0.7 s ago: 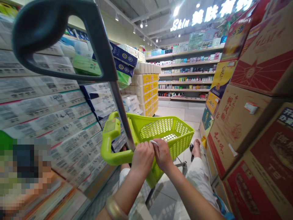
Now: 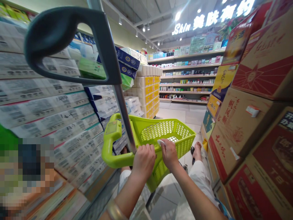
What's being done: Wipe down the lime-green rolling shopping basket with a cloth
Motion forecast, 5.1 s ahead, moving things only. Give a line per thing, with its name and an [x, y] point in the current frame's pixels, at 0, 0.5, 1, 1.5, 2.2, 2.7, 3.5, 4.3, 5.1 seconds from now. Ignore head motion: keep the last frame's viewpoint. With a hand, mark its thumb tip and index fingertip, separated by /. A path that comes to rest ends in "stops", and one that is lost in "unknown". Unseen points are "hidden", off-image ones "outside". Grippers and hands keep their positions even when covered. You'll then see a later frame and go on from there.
lime-green rolling shopping basket: [154, 142] [153, 143] [153, 142] [153, 142] [154, 143] [153, 143] [152, 146] stops
small white cloth: [161, 143] [162, 143] [159, 144] [159, 145] [155, 146] [154, 147] [160, 148] [159, 150] [164, 152]
left hand: [152, 153]/[151, 153] [152, 154]/[151, 154] [152, 155]/[150, 154] [153, 157]/[151, 154] [152, 157]/[151, 155] [152, 158]/[150, 156] [153, 163]/[149, 163] [153, 164]/[149, 164] [151, 164]/[150, 164]
right hand: [160, 143]/[157, 143] [161, 143]/[158, 143] [159, 144]/[156, 144] [159, 145]/[156, 145] [156, 147]/[152, 146] [155, 147]/[152, 147] [160, 147]/[157, 149] [161, 150]/[157, 149] [165, 157]/[163, 148]

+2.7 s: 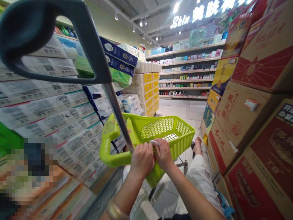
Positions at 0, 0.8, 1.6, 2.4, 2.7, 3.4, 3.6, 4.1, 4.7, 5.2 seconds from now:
small white cloth: [154, 143] [160, 143] [159, 145] [164, 147] [174, 147] [162, 154] [157, 157] [159, 155] [162, 155] [166, 148]
left hand: [152, 153]/[150, 151] [153, 158]/[149, 158] [154, 158]/[150, 158] [151, 159]/[150, 159] [152, 159]/[151, 159] stops
right hand: [155, 143]/[152, 143] [160, 143]/[157, 144] [160, 146]/[157, 145] [165, 152]/[163, 144] [176, 152]/[172, 144] [164, 157]/[162, 148] [159, 159]/[156, 151] [162, 158]/[160, 151] [164, 157]/[161, 153] [167, 152]/[164, 145]

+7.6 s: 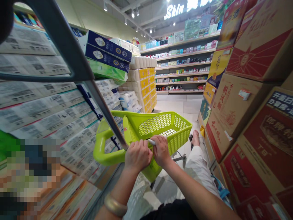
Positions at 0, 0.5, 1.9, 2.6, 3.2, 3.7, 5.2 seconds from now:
lime-green rolling shopping basket: [150, 136] [153, 135] [158, 133] stops
small white cloth: [152, 142] [169, 137] [166, 138] [162, 139] [161, 138] [175, 138] [162, 140]
left hand: [148, 149]/[146, 149] [143, 145]/[141, 145] [150, 142]/[150, 138] [151, 143]/[151, 140] [151, 143]/[152, 139] [153, 144]/[153, 140] [154, 145]/[153, 140]
right hand: [155, 145]/[150, 141] [171, 138]/[166, 136] [170, 141]/[165, 136] [166, 142]/[161, 137] [164, 141]/[159, 137] [175, 140]/[171, 136] [165, 142]/[161, 138]

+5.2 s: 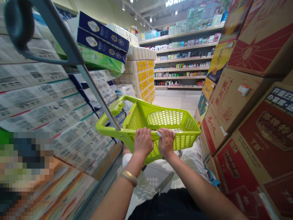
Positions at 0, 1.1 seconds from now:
small white cloth: [159, 134] [173, 133]
right hand: [161, 136]/[157, 132] [173, 135]/[169, 131]

